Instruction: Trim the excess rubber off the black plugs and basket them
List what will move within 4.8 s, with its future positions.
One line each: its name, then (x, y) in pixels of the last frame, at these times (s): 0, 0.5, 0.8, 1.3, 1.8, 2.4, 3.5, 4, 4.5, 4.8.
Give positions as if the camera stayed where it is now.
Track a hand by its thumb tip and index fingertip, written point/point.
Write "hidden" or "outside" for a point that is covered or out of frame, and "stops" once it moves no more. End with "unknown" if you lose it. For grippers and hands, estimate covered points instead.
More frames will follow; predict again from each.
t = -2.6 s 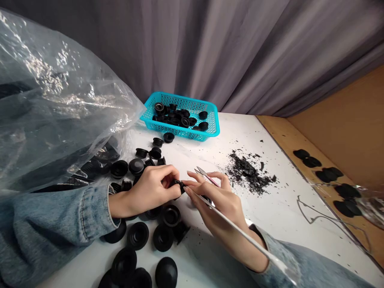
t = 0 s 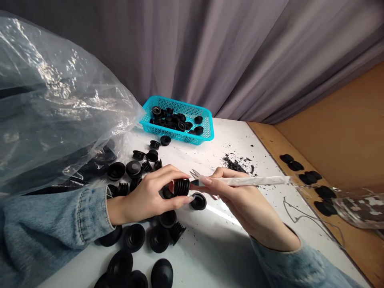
ribbed black rubber plug: (181, 187) (180, 189) (183, 188) (181, 185) (188, 188) (189, 189) (191, 195) (192, 197) (204, 200) (205, 201)
shallow black rubber plug: (199, 202) (199, 202) (199, 202) (199, 202) (199, 202) (199, 203) (202, 201) (205, 199) (211, 183) (205, 166)
knife with long white wrapped handle: (243, 182) (221, 205) (221, 205) (255, 211) (252, 241) (247, 237) (244, 240) (274, 237) (275, 237) (275, 222)
pink-handled thread snips: (198, 177) (202, 182) (206, 178) (218, 176) (217, 199) (215, 196) (214, 201) (227, 195) (226, 199) (233, 196)
left hand: (189, 198)/(191, 180) (189, 199)/(189, 187) (191, 200)/(194, 185) (190, 195)/(194, 191) (207, 202)/(201, 193) (202, 192)/(208, 188) (207, 199)/(213, 203) (214, 209)/(212, 194) (211, 213)/(211, 188) (205, 207)/(210, 197)
right hand: (203, 176)/(213, 187) (209, 187)/(203, 181) (214, 185)/(204, 178) (223, 179)/(216, 176) (214, 205)/(213, 197) (213, 203)/(212, 193) (215, 207)/(210, 195) (217, 200)/(216, 200) (214, 202)/(215, 208) (217, 199)/(225, 212)

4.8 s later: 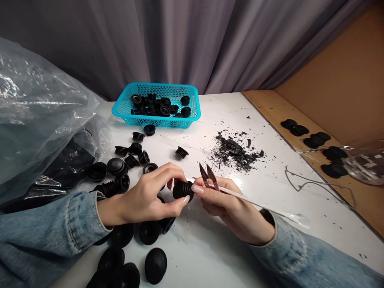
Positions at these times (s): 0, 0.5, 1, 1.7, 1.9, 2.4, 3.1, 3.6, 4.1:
ribbed black rubber plug: (183, 190) (180, 190) (175, 184) (176, 185) (176, 185) (176, 186) (176, 188) (177, 187) (182, 196)
shallow black rubber plug: (182, 153) (149, 150) stops
knife with long white wrapped handle: (255, 203) (248, 199) (246, 226) (241, 224) (241, 224) (238, 224) (237, 225) (234, 226) (234, 222)
pink-handled thread snips: (211, 181) (208, 180) (200, 185) (198, 186) (198, 186) (198, 187) (197, 187) (197, 187) (202, 181)
left hand: (184, 197)/(187, 186) (181, 189)/(181, 189) (175, 182)/(176, 185) (176, 183)/(177, 186) (177, 184)/(178, 185) (177, 185)/(178, 187) (178, 186)/(179, 186) (178, 186)/(179, 186) (180, 194)/(181, 194)
right hand: (193, 188)/(205, 199) (191, 186)/(199, 196) (199, 190)/(200, 184) (199, 192)/(198, 187) (199, 192)/(198, 187) (199, 192)/(197, 186) (199, 193)/(196, 188) (201, 193)/(197, 187) (203, 188)/(202, 184)

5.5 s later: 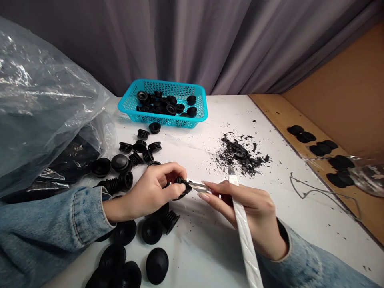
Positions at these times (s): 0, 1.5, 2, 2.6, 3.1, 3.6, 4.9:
pink-handled thread snips: (203, 188) (211, 184) (205, 189) stops
right hand: (205, 195)/(205, 191) (212, 190)/(211, 188) (206, 194)/(205, 190) stops

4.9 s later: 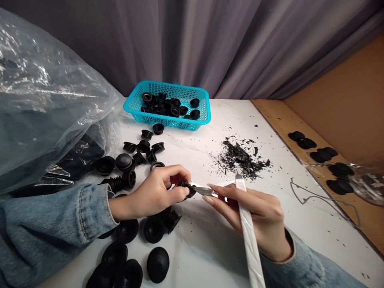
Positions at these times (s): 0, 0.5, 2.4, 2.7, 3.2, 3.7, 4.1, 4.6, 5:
ribbed black rubber plug: (187, 189) (186, 189) (152, 163) (164, 154) (174, 154) (162, 156) (164, 159) stops
knife with long white wrapped handle: (248, 232) (245, 233) hidden (276, 197) (270, 158) (240, 148) (277, 126) (266, 140) (259, 143)
pink-handled thread snips: (207, 191) (206, 192) (204, 180) stops
left hand: (188, 189)/(190, 187) (188, 190)/(189, 188) (156, 171)/(161, 148) (168, 167)/(175, 144) (168, 159)/(172, 146) (160, 154)/(164, 156) (162, 154)/(165, 159) stops

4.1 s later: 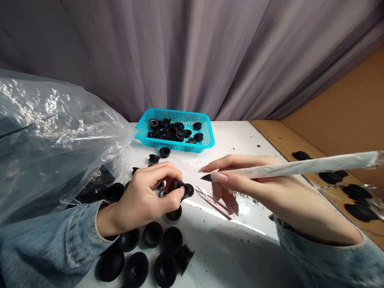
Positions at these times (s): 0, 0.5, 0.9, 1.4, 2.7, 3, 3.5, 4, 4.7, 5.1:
ribbed black rubber plug: (181, 190) (182, 190) (181, 190) (180, 188) (189, 186) (188, 191) (187, 188) (190, 196) stops
knife with long white wrapped handle: (288, 169) (281, 182) (274, 183) (269, 199) (257, 165) (263, 169) (262, 167) (278, 175) (284, 178) (281, 174)
left hand: (178, 185)/(182, 190) (179, 186)/(182, 190) (178, 186)/(182, 190) (179, 184)/(182, 189) (196, 205)/(189, 179) (201, 210)/(186, 189) (196, 198)/(186, 192) (196, 199)/(185, 206) (196, 199)/(184, 209) (197, 200)/(184, 209)
right hand: (212, 171)/(206, 180) (205, 185)/(231, 202) (202, 185)/(218, 200) (196, 183)/(203, 196) (208, 173)/(231, 188) (206, 176)/(228, 192) (203, 177)/(224, 191) (206, 179)/(233, 200) (206, 187)/(232, 202) (205, 185)/(228, 200)

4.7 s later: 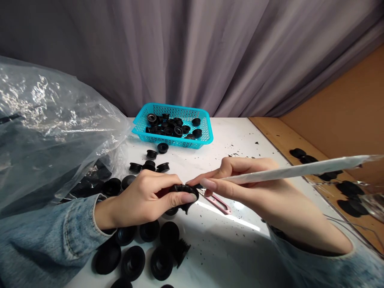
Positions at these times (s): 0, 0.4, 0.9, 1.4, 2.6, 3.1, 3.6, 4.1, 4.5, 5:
ribbed black rubber plug: (187, 194) (187, 194) (181, 186) (185, 192) (185, 189) (185, 189) (198, 160) (214, 175) (209, 178) (202, 177)
knife with long white wrapped handle: (281, 173) (279, 169) (281, 211) (282, 169) (290, 186) (292, 182) hidden outside outside (367, 161)
left hand: (192, 194)/(180, 204) (193, 196)/(180, 204) (188, 186)/(181, 194) (193, 195)/(177, 202) (193, 194)/(185, 196) (193, 196)/(182, 197) (205, 165)/(200, 157) (225, 199)/(219, 164) (216, 201)/(216, 171) (205, 193)/(214, 166)
right hand: (202, 181)/(228, 197) (202, 180)/(224, 195) (194, 183)/(204, 197) (202, 168)/(215, 183) (202, 186)/(234, 203) (201, 176)/(221, 193) (316, 146)/(314, 174) (264, 168)/(294, 190) (259, 161)/(280, 184) (245, 166)/(268, 184)

